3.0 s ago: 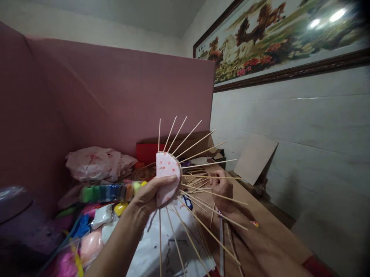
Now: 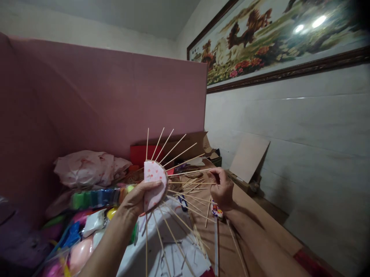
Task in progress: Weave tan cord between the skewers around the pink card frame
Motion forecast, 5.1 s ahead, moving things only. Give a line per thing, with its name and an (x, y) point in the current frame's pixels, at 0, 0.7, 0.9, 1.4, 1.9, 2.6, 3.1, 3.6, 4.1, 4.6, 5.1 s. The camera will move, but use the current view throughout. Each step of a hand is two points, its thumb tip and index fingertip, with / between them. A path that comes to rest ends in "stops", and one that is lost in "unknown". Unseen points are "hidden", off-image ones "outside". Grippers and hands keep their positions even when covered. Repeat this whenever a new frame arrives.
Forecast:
pink semicircular card frame with skewers: (156, 185) (156, 187) (164, 190) (171, 194) (163, 191) (149, 185) (172, 200) (181, 210) (163, 197) (150, 193) (160, 198)
tan cord: (209, 172) (209, 168) (203, 175) (198, 180) (215, 172) (213, 172) (209, 173) (199, 180) (214, 172) (212, 171) (199, 181)
left hand: (160, 186)/(162, 181) (161, 190)/(164, 184) (168, 193)/(172, 185) (175, 189)/(179, 190) (168, 186)/(172, 186) (153, 180)/(156, 179) (178, 198)/(185, 197) (185, 210)/(196, 198) (168, 193)/(174, 189) (156, 191)/(161, 187) (166, 184)/(172, 189)
right hand: (209, 173)/(210, 173) (209, 169)/(208, 171) (202, 174)/(201, 176) (200, 177)/(198, 180) (219, 169)/(217, 169) (218, 174)/(217, 172) (210, 170)/(209, 171) (200, 178)/(199, 180) (215, 170)/(214, 170) (214, 170)/(213, 170) (199, 181)/(197, 183)

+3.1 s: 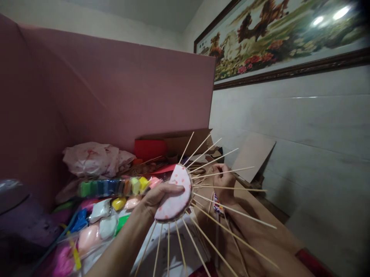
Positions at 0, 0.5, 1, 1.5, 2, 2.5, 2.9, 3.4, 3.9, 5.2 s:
pink semicircular card frame with skewers: (175, 193) (185, 202) (167, 189) (154, 186) (164, 191) (175, 200) (172, 196) (162, 192) (160, 195) (165, 197)
tan cord: (213, 169) (203, 176) (217, 169) (216, 167) (202, 176) (194, 185) (190, 182) (212, 167) (222, 162) (187, 187)
left hand: (182, 191)/(188, 191) (189, 202)/(200, 192) (171, 186)/(177, 182) (160, 183)/(165, 180) (170, 177)/(175, 182) (180, 183)/(182, 183) (175, 182)/(178, 182) (168, 180)/(169, 178) (168, 183)/(167, 182) (174, 185)/(179, 178)
right hand: (214, 166)/(213, 167) (204, 174)/(202, 175) (220, 166)/(218, 167) (218, 167)/(217, 167) (203, 176)/(200, 178) (194, 184)/(191, 187) (196, 182)/(193, 183) (212, 168)/(210, 166) (224, 164)/(223, 163) (187, 193)/(185, 196)

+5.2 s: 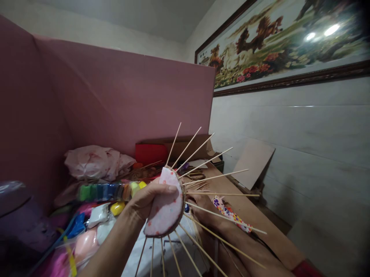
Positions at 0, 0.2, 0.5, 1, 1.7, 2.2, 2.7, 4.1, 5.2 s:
pink semicircular card frame with skewers: (165, 202) (164, 202) (163, 199) (163, 201) (159, 199) (180, 221) (170, 185) (206, 184) (217, 183)
tan cord: (187, 192) (186, 193) (199, 182) (219, 170) (204, 180) (197, 184) (190, 188) (182, 187) (155, 176)
left hand: (174, 190)/(179, 183) (175, 190)/(184, 179) (172, 188)/(180, 177) (173, 189)/(180, 179) (167, 180)/(173, 178) (187, 184)/(198, 189) (160, 165)/(166, 167) (183, 185)/(178, 194) (161, 175)/(155, 179)
right hand: (187, 199)/(185, 202) (187, 197)/(185, 200) (199, 182)/(198, 186) (220, 169)/(220, 170) (205, 177)/(204, 180) unknown

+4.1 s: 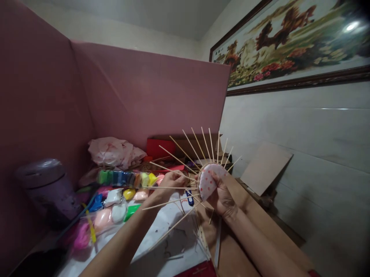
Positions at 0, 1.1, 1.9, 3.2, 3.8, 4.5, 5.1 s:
pink semicircular card frame with skewers: (212, 179) (223, 181) (231, 175) (219, 180) (219, 181) (218, 182) (225, 181)
tan cord: (188, 179) (165, 167) (175, 185) (190, 193) (191, 193) (189, 212) (186, 215)
left hand: (189, 178)/(184, 185) (170, 166)/(164, 170) (175, 185)/(175, 185) (191, 187)/(192, 191) (194, 186)/(195, 191) (191, 194)/(200, 173) (199, 188)/(205, 180)
right hand: (211, 173)/(204, 170) (222, 175)/(218, 172) (233, 170)/(230, 167) (223, 177)/(218, 172) (220, 179)/(216, 173) (223, 179)/(214, 173) (222, 176)/(213, 171)

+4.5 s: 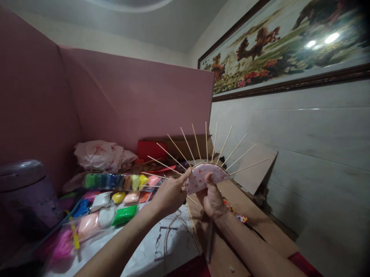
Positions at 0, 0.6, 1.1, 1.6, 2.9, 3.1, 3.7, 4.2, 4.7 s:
pink semicircular card frame with skewers: (206, 176) (213, 174) (213, 174) (217, 173) (217, 173) (216, 173) (212, 175) (209, 176) (214, 173)
tan cord: (180, 209) (177, 210) (176, 199) (158, 178) (187, 213) (192, 219) (190, 195) (187, 195) (193, 204)
left hand: (181, 191)/(189, 169) (188, 183)/(194, 176) (182, 181)/(185, 181) (164, 172)/(161, 175) (189, 215)/(196, 220) (193, 221)/(200, 227) (187, 181)/(191, 174) (186, 179)/(190, 173) (201, 192)/(197, 197)
right hand: (210, 173)/(203, 168) (210, 169)/(202, 166) (214, 168)/(202, 167) (219, 166)/(210, 163) (216, 168)/(208, 164) (216, 168)/(207, 164) (211, 171)/(203, 166) (208, 173)/(201, 169) (215, 169)/(206, 164)

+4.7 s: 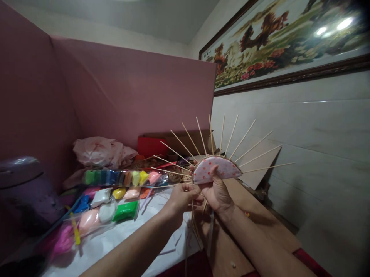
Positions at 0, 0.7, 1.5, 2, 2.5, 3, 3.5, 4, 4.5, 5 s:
tan cord: (193, 200) (188, 195) (159, 183) (202, 217) (191, 204) (189, 197) (188, 196) (190, 198) (183, 198) (179, 181)
left hand: (202, 188)/(198, 193) (189, 185)/(194, 184) (167, 181)/(167, 183) (204, 224)/(209, 226) (199, 186)/(199, 184) (193, 182)/(192, 194) (189, 180)/(190, 193) (191, 181)/(196, 189) (187, 182)/(189, 186) (178, 176)/(179, 177)
right hand: (216, 165)/(207, 160) (217, 163)/(207, 159) (225, 161)/(215, 157) (223, 162)/(213, 157) (216, 164)/(205, 160) (206, 170)/(203, 171) (207, 171)/(201, 174) (209, 171)/(203, 173) (207, 171)/(202, 173) (193, 179)/(195, 179)

